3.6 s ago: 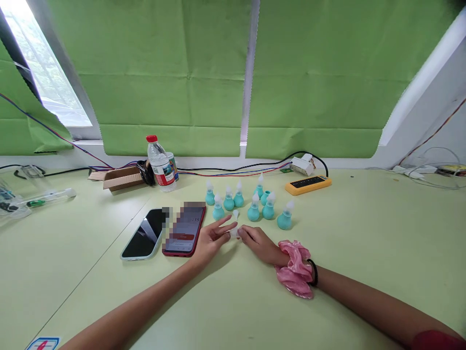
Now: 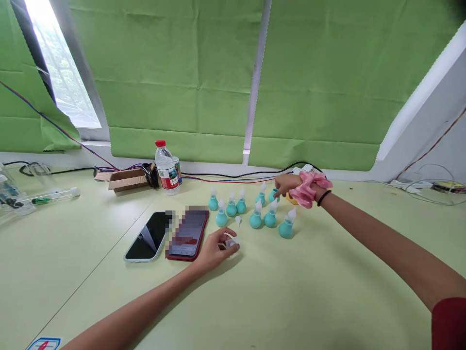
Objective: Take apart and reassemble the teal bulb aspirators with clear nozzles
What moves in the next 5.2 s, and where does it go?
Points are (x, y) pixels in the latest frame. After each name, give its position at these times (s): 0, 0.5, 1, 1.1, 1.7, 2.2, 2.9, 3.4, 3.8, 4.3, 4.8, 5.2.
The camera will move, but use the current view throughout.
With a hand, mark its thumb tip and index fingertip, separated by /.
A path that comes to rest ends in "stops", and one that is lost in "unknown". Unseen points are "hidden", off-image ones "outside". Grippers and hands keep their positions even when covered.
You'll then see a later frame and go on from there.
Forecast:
teal aspirator bulb: (274, 195) (256, 250) (256, 247) (255, 248) (254, 252) (267, 260) (284, 251) (281, 250) (274, 255) (273, 257) (272, 251) (275, 250)
clear nozzle connector: (231, 242) (233, 241) (235, 241) (236, 242) (240, 246) (249, 251) (272, 238) (269, 237) (259, 245) stops
translucent nozzle tip: (238, 221) (238, 221) (238, 221) (238, 221) (238, 221) (238, 221) hidden hidden (252, 233) (250, 235) (252, 240) (252, 242)
left hand: (239, 246)/(237, 240) (240, 242)/(242, 238) (240, 240)/(241, 239) (242, 243)/(242, 242) (244, 244)/(239, 246) (253, 255)/(249, 256) (243, 232)/(250, 232) (245, 227)/(249, 231) (251, 227)/(248, 225) (251, 237)/(251, 231) (252, 238)/(251, 236) (254, 244)/(252, 238)
right hand: (278, 162)/(282, 178) (254, 253)/(262, 254) (248, 250)/(251, 248) (249, 251)/(250, 249) (251, 256)/(253, 257) (252, 255)/(255, 265) (271, 232)/(275, 257) (272, 231)/(268, 250) (264, 244)/(264, 254) (262, 247)/(262, 257) (262, 250)/(261, 249) (262, 249)/(263, 254)

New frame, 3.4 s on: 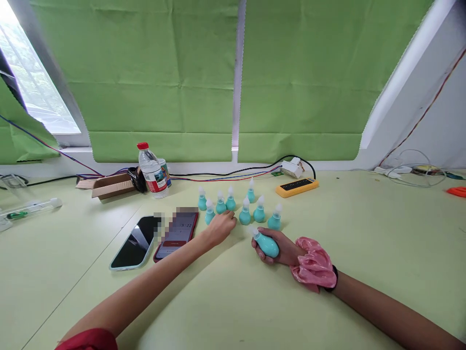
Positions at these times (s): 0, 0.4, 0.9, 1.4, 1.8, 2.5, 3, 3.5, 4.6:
teal aspirator bulb: (267, 245) (254, 251) (252, 254) (252, 248) (253, 246) (254, 256) (253, 263) hidden (247, 276)
clear nozzle connector: (254, 233) (245, 242) (244, 246) (245, 241) (244, 243) (246, 245) (249, 245) hidden hidden
left hand: (232, 225)/(237, 229) (234, 226)/(233, 224) (235, 236)/(236, 230) (236, 237)/(237, 234) (238, 242)/(237, 236) (241, 240)/(240, 238) (248, 241)/(249, 234) (233, 210)/(238, 196) (162, 282)/(174, 268)
right hand: (257, 228)/(254, 247) (248, 241)/(250, 251) (247, 245)/(248, 254) (247, 247)/(248, 246) (247, 246)/(250, 251) (249, 239)/(248, 257) (249, 233)/(244, 250) (246, 248)/(246, 252) (250, 250)/(249, 253)

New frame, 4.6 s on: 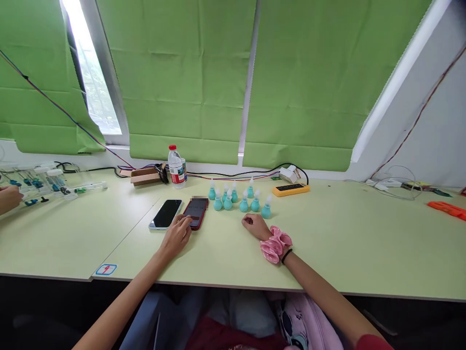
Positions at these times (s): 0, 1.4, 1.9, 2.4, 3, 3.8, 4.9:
teal aspirator bulb: (218, 204) (224, 199) (226, 200) (227, 201) (225, 202) hidden (226, 202)
teal aspirator bulb: (267, 211) (259, 205) (260, 204) (264, 202) (265, 202) (267, 202) (263, 205)
translucent nozzle tip: (269, 199) (255, 196) (258, 196) (265, 195) (265, 197) (268, 196) (264, 198)
left hand: (189, 226)/(195, 221) (230, 200)/(224, 195) (231, 201)/(228, 198) (236, 202)/(233, 200) (233, 201)/(232, 200) unknown
right hand: (244, 221)/(243, 224) (255, 204)/(255, 199) (256, 202)/(255, 200) (259, 200)/(261, 199) (258, 200)/(259, 201) (260, 200)/(262, 198) (256, 205)/(257, 203)

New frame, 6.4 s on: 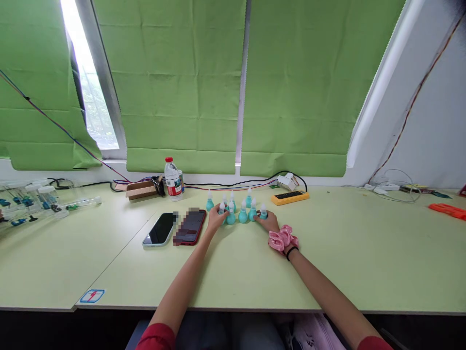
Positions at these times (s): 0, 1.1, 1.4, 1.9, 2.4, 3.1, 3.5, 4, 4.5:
teal aspirator bulb: (222, 210) (219, 208) (216, 207) (208, 204) (236, 215) (244, 231) (245, 233) (242, 235) (242, 235)
left hand: (228, 212)/(228, 207) (223, 209)/(222, 207) (220, 206)/(220, 205) (212, 200)/(209, 199) (241, 211)/(242, 211) (245, 214)/(245, 210) (244, 215)/(244, 217) (238, 224)/(237, 221) (235, 225)/(236, 223)
right hand: (256, 216)/(256, 214) (261, 214)/(265, 206) (261, 213)/(266, 206) (256, 213)/(262, 206) (242, 221)/(238, 216) (243, 221)/(247, 227) (242, 222)/(249, 227) (239, 227)/(243, 230) (237, 230)/(239, 230)

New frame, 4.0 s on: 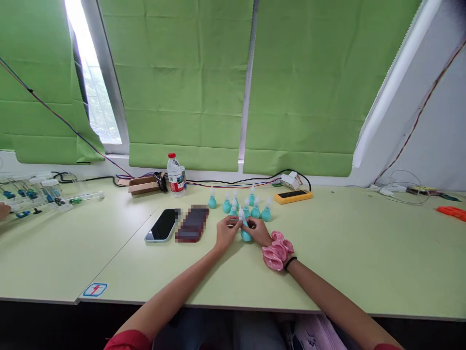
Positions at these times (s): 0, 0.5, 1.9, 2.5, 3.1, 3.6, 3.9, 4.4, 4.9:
teal aspirator bulb: (245, 233) (245, 232) (246, 233) (246, 234) (246, 233) (255, 231) (258, 231) (250, 230) (253, 228)
translucent nozzle tip: (241, 213) (239, 213) (239, 213) (238, 214) (238, 215) (241, 215) (243, 216) (233, 232) (233, 232)
clear nozzle connector: (242, 221) (241, 221) (241, 221) (241, 222) (241, 223) (245, 221) (248, 223) (241, 230) (243, 227)
left hand: (241, 222)/(240, 220) (239, 223)/(239, 221) (236, 222)/(237, 223) (239, 222)/(239, 221) (240, 223)/(238, 227) (234, 216)/(236, 222) (236, 238)/(235, 238) (238, 220)/(233, 236) (237, 229)/(230, 232)
right hand: (242, 225)/(246, 228) (240, 228)/(242, 229) (242, 227)/(244, 230) (241, 228)/(241, 231) (241, 228)/(246, 234) (254, 223)/(249, 229) (251, 225)/(252, 229) (245, 236)/(242, 235) (247, 231)/(245, 231)

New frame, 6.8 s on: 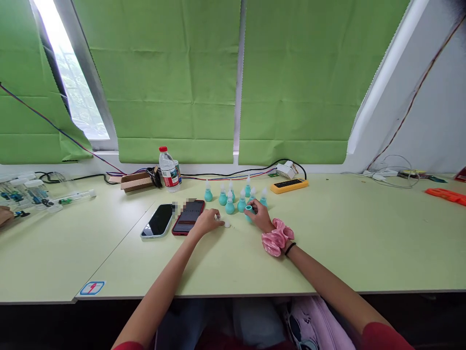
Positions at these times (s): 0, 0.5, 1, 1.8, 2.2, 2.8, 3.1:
teal aspirator bulb: (263, 202) (262, 205) (271, 199) (242, 225) (244, 222) stops
translucent nozzle tip: (264, 193) (271, 191) (276, 189) (229, 216) (214, 202) (216, 219) (217, 220)
left hand: (224, 223)/(220, 220) (223, 219)/(220, 215) (220, 207)/(218, 210) (231, 208)/(226, 224) (219, 198)/(218, 214) (211, 221)/(218, 216) (210, 218)/(221, 209)
right hand: (246, 211)/(248, 208) (254, 203)/(259, 195) (269, 196)/(270, 192) (238, 225)/(235, 220) (239, 223)/(236, 217) stops

